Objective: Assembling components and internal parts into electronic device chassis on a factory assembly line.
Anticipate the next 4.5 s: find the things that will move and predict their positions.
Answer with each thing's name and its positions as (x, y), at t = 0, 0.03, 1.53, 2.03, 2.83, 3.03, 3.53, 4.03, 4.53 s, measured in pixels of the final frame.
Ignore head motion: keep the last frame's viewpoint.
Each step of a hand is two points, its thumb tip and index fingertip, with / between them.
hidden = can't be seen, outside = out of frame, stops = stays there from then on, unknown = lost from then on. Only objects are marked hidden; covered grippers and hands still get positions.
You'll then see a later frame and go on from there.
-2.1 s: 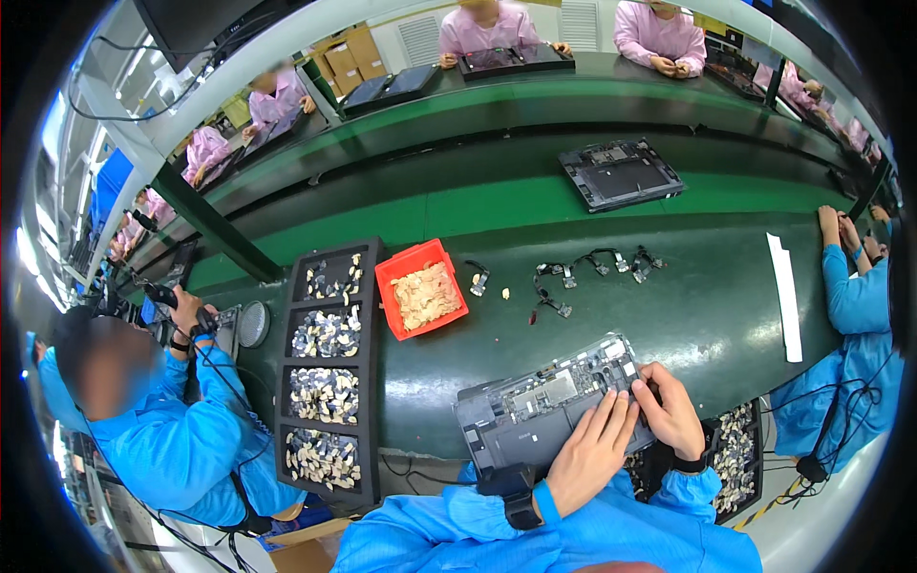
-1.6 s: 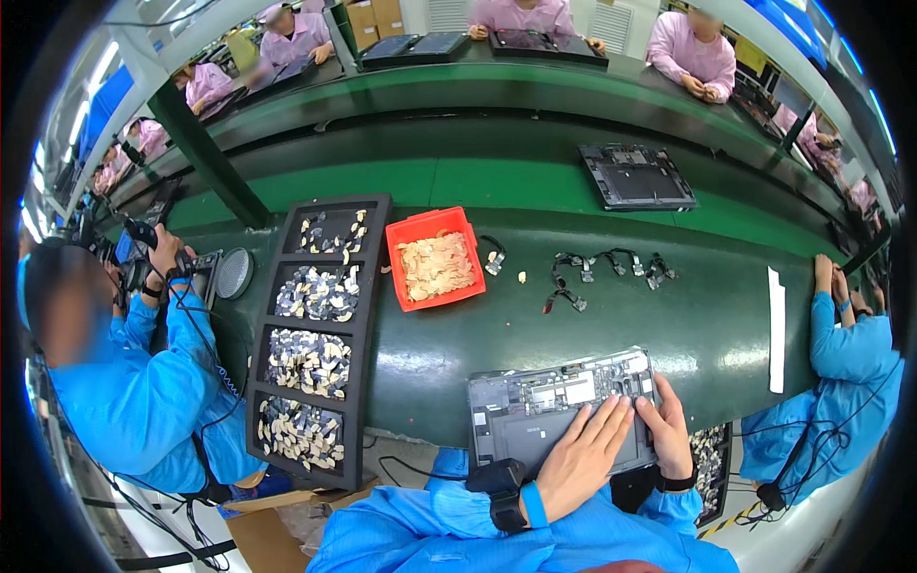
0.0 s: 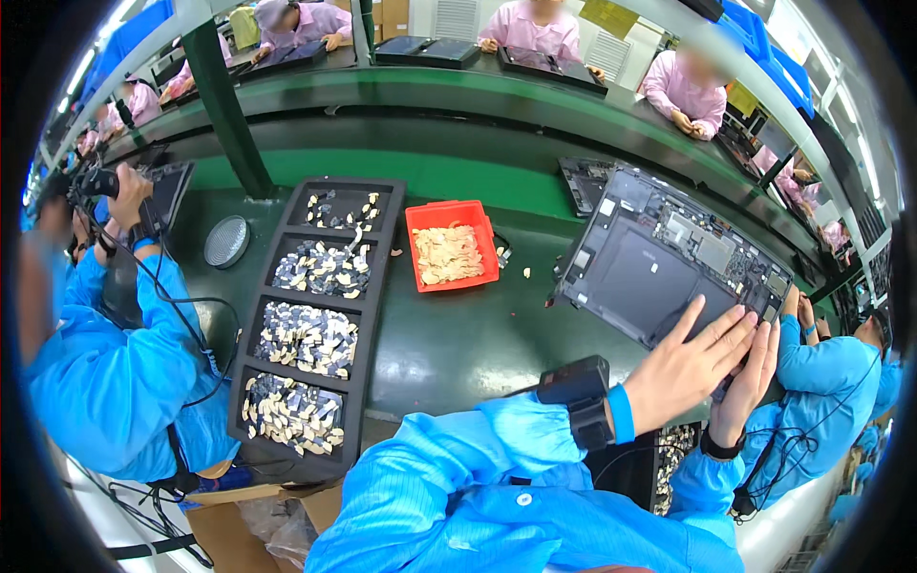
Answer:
dark open tablet chassis: (671, 266) (672, 265) (541, 111) (421, 123) (398, 128) stops
dark open tablet chassis: (590, 185) (590, 185) (590, 185) (590, 185) (584, 192) (574, 187) (624, 195) (721, 412) (677, 411)
left hand: (715, 376)/(751, 334) (714, 369)/(749, 328) (731, 340)/(748, 307) (759, 366)/(727, 360) (749, 398)/(721, 397) (745, 390)/(718, 391) (713, 415)/(699, 417) (679, 475)/(674, 469) (663, 470)/(618, 460)
right hand: (763, 333)/(768, 314) (761, 327)/(766, 311) (656, 128)/(649, 126) (504, 123)/(496, 132) (623, 175)/(632, 186) (616, 164)/(622, 176) (653, 185)/(646, 192) (718, 362)/(698, 358) (722, 383)/(709, 373)

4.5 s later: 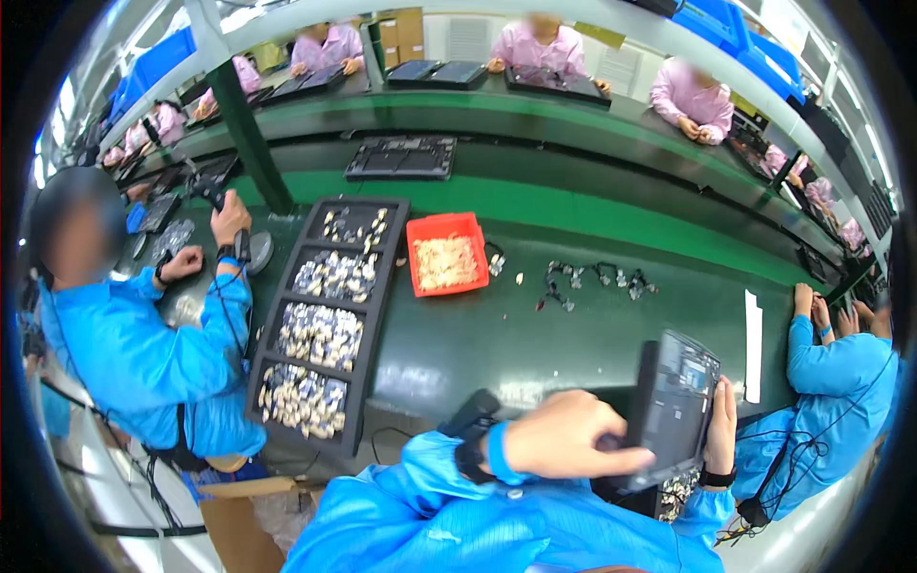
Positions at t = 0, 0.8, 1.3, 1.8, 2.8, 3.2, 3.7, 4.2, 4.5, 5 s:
dark open tablet chassis: (671, 411) (548, 383) (545, 402) stops
small black adhesive piece: hidden hidden hidden (342, 253) (571, 250) (569, 278) (563, 283) (564, 288) (567, 292) (555, 292)
left hand: (641, 465)/(598, 454) (414, 364)/(400, 348) (360, 264)/(348, 256) (342, 254)/(332, 246) (562, 255)/(561, 243) (562, 290)/(565, 272) (552, 285)/(555, 275) (555, 291)/(559, 275) (559, 291)/(556, 284) (538, 281)/(535, 277)
right hand: (724, 386)/(711, 375) (631, 353)/(634, 335) (665, 244)/(662, 243) (686, 257)/(683, 253) (593, 250)/(595, 229) (569, 296)/(570, 276) (572, 292)/(568, 279) (573, 295)/(566, 285) (570, 300)/(568, 292) (575, 296)/(573, 289)

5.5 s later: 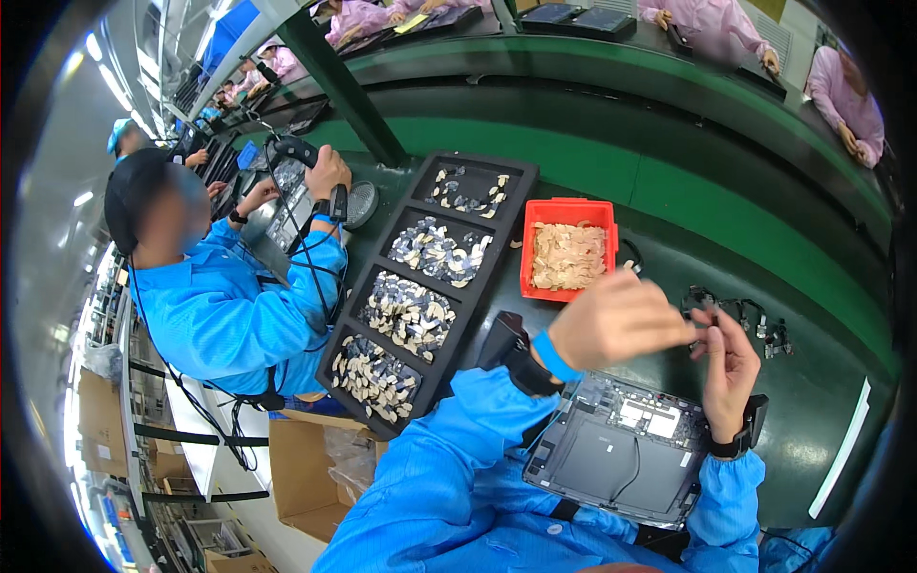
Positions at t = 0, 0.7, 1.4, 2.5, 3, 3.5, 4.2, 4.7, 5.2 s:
dark open tablet chassis: (620, 448) (620, 448) (620, 448) (620, 448) (620, 448) (620, 448) (626, 457) (626, 482) (625, 481)
small black adhesive piece: (704, 331) (681, 331) (672, 335) (660, 328) (669, 357) (698, 333) (698, 406) (693, 448) (678, 448)
left hand: (662, 330)/(680, 320) (660, 340)/(677, 328) (657, 344)/(670, 331) (658, 330)/(651, 334) (663, 365)/(661, 359) (602, 367)/(618, 336) (595, 407)/(599, 387) (635, 448)/(676, 436) (635, 452)/(663, 449)
right hand: (712, 332)/(708, 305) (675, 357)/(676, 338) (672, 360)/(672, 340) (667, 363)/(673, 331) (675, 364)/(673, 346) (701, 349)/(695, 333) (769, 393)/(776, 371) (696, 453)/(696, 451) (683, 453)/(683, 451)

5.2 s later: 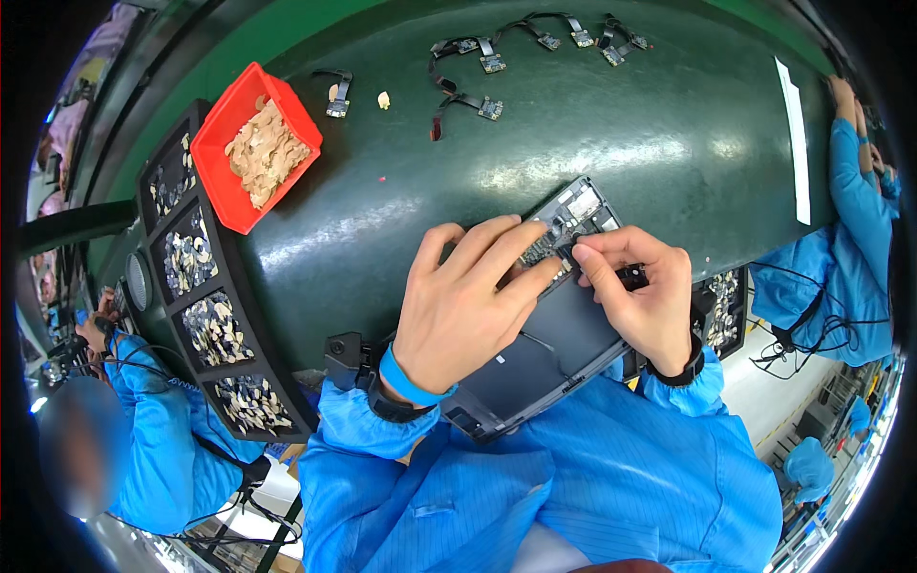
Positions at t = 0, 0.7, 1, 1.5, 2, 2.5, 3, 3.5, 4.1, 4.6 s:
dark open tablet chassis: (542, 315) (540, 320) (534, 309) (533, 332) (537, 332) (548, 337) (566, 320) (557, 307) (538, 315) (564, 320)
left hand: (519, 287)/(550, 263) (516, 291)/(548, 272) (516, 285)/(544, 263) (539, 281)/(564, 252) (529, 270)/(557, 244) (553, 297)/(580, 261) (607, 295)/(620, 272) (599, 287)/(607, 270) (617, 273)/(621, 256) (618, 284)/(626, 267)
right hand: (583, 250)/(583, 245) (581, 255)/(584, 253) (577, 248)/(579, 247) (587, 237)/(587, 245) (583, 235)/(582, 236) (627, 243)/(626, 260) (671, 202)/(645, 230) (666, 178)/(642, 200) (673, 177)/(657, 198) (657, 196)/(641, 216)

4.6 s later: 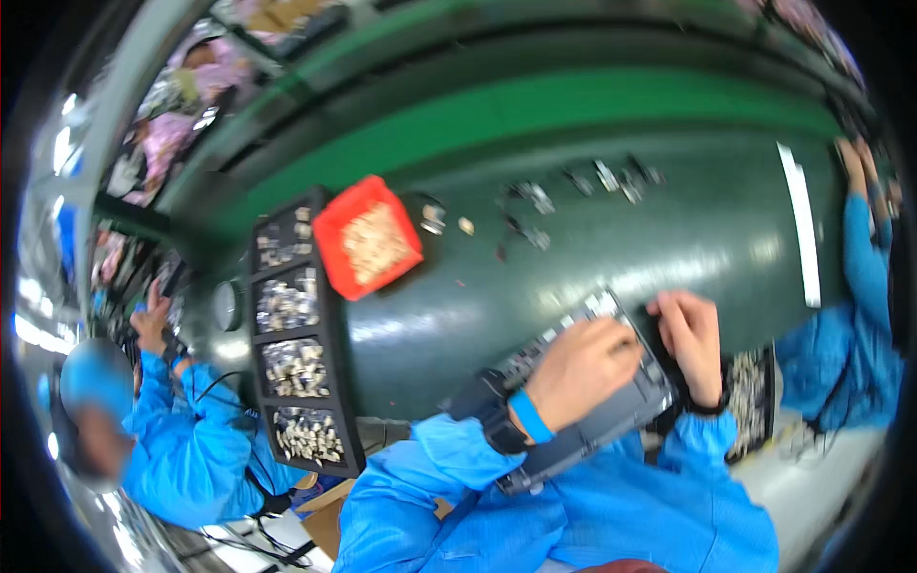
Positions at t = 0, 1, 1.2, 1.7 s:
dark open tablet chassis: (580, 394) (549, 381) (553, 376) (563, 375)
left hand: (628, 370)/(635, 356) (625, 433)/(623, 364) stops
right hand: (662, 297)/(651, 316) (630, 347)/(644, 335) (633, 347)/(650, 333) (648, 343)/(654, 334)

